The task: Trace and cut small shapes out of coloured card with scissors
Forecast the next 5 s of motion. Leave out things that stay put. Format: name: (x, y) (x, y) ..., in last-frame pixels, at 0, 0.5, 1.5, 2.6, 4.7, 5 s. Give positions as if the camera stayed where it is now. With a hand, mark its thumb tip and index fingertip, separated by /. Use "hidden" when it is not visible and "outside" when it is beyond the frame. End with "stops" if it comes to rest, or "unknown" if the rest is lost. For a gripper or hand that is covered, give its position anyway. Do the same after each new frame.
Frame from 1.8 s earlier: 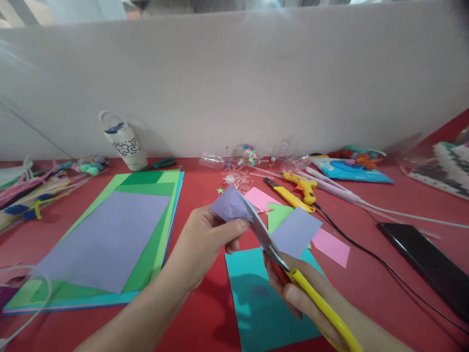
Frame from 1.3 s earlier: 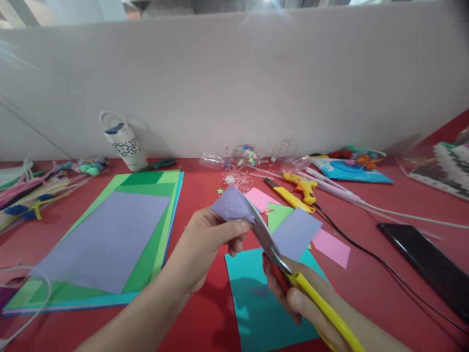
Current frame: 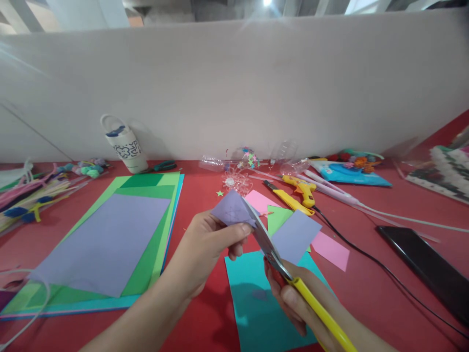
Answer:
scissors with yellow and red handles: (278, 264) (279, 263) (276, 264) (281, 256) hidden (290, 198)
small piece of purple card: (232, 209) (233, 207) (244, 200) (224, 192) (264, 201) (261, 203)
left hand: (249, 228)/(244, 239) (250, 224)/(247, 236) (231, 209)/(232, 217) (224, 209)/(223, 214) (271, 204)/(270, 212) (270, 201)/(269, 213)
right hand: (280, 283)/(281, 296) (278, 280)/(281, 294) (273, 286)/(280, 293) (278, 268)/(282, 287) unknown

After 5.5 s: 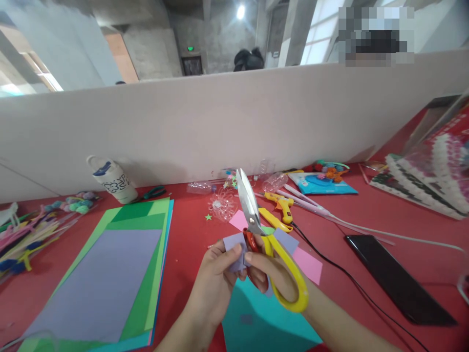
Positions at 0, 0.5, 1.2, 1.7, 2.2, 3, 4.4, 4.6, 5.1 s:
scissors with yellow and red handles: (262, 235) (261, 244) (276, 230) (265, 264) (261, 277) (262, 279) (261, 273) stops
small piece of purple card: (235, 249) (222, 235) (244, 245) (210, 215) (234, 235) (237, 237) (241, 233) stops
left hand: (244, 244)/(245, 249) (229, 240)/(224, 247) (237, 256)/(233, 268) (202, 224)/(197, 235) (220, 243)/(219, 249) (224, 244)/(222, 251) (229, 239)/(229, 244) stops
right hand: (243, 254)/(257, 274) (254, 269)/(262, 271) (257, 243)/(266, 257) (255, 293)/(266, 287) (260, 299)/(269, 300) (260, 302)/(265, 303) (255, 284)/(265, 298) (256, 284)/(266, 297) (252, 282)/(266, 296)

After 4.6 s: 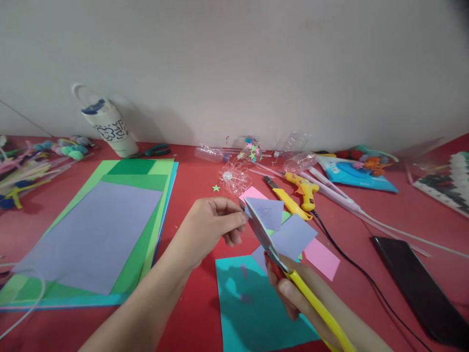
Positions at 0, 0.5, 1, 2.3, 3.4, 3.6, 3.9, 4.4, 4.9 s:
small piece of purple card: (265, 212) (264, 212) (264, 212) (259, 200) (261, 199) stops
left hand: (246, 216)/(245, 224) (246, 217)/(245, 224) (246, 216)/(244, 224) (248, 216)/(246, 222) (253, 217)/(248, 227) stops

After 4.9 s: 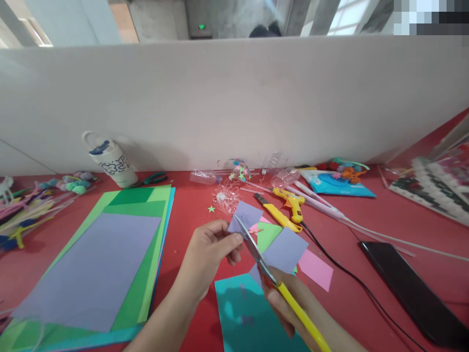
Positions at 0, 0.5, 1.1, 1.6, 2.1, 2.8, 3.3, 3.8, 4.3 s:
scissors with yellow and red handles: (270, 277) (276, 256) (317, 230) (309, 226) (273, 262) (265, 261) (260, 266) (272, 279) (272, 281)
small piece of purple card: (245, 217) (228, 217) (263, 246) (263, 247) (211, 199) (213, 208) (228, 213) (233, 218) (250, 230)
left hand: (242, 235)/(238, 245) (220, 235)/(217, 240) (256, 249)/(253, 254) (258, 249)/(252, 253) (206, 208)/(197, 217) (210, 216)/(203, 225) (216, 222)/(209, 228) (223, 225)/(213, 233) (237, 237)/(233, 242)
right hand: (263, 285)/(273, 300) (265, 272)/(272, 296) (269, 244)/(280, 240) (268, 244)/(277, 234) (267, 285)/(276, 283) (256, 277)/(271, 284) (248, 280)/(265, 289) (266, 294)/(273, 307) (264, 289)/(268, 302)

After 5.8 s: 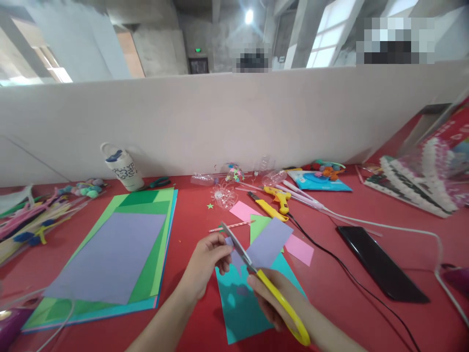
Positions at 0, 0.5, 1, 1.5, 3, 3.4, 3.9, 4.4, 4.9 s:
scissors with yellow and red handles: (254, 270) (261, 241) (275, 235) (276, 243) (258, 262) stops
small piece of purple card: (232, 248) (250, 264) (255, 259) (254, 255) (235, 227) stops
left hand: (234, 246)/(227, 252) (250, 277)/(248, 278) (257, 268)/(253, 267) (254, 254)/(248, 260) (230, 230)/(230, 236) stops
right hand: (242, 270)/(253, 288) (251, 262)/(261, 269) (259, 246)/(268, 264) (259, 249)/(268, 263) (253, 279)/(259, 285) (252, 281)/(260, 286) (250, 277)/(262, 285) (248, 276)/(259, 285) (249, 273)/(261, 283)

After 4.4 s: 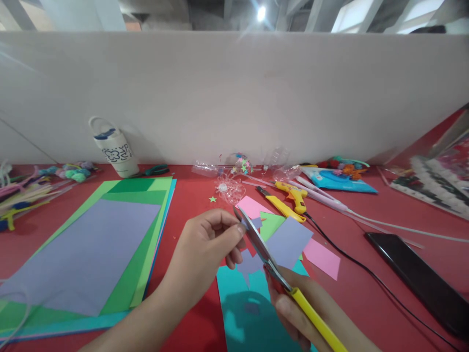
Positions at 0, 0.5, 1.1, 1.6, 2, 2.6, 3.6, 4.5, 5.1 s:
scissors with yellow and red handles: (278, 276) (278, 275) (279, 275) (279, 275) (280, 275) (280, 278) (281, 280) (310, 246) (304, 241)
small piece of purple card: (250, 224) (249, 223) (248, 226) (245, 229) (249, 231) (249, 233) (249, 233) (282, 271) (220, 227)
left hand: (245, 228)/(242, 239) (243, 228)/(242, 239) (242, 229)/(242, 236) (246, 230)/(245, 242) (250, 233)/(248, 245) (251, 234)/(248, 246) (252, 234)/(248, 247) (284, 268)/(278, 283) (224, 227)/(218, 233)

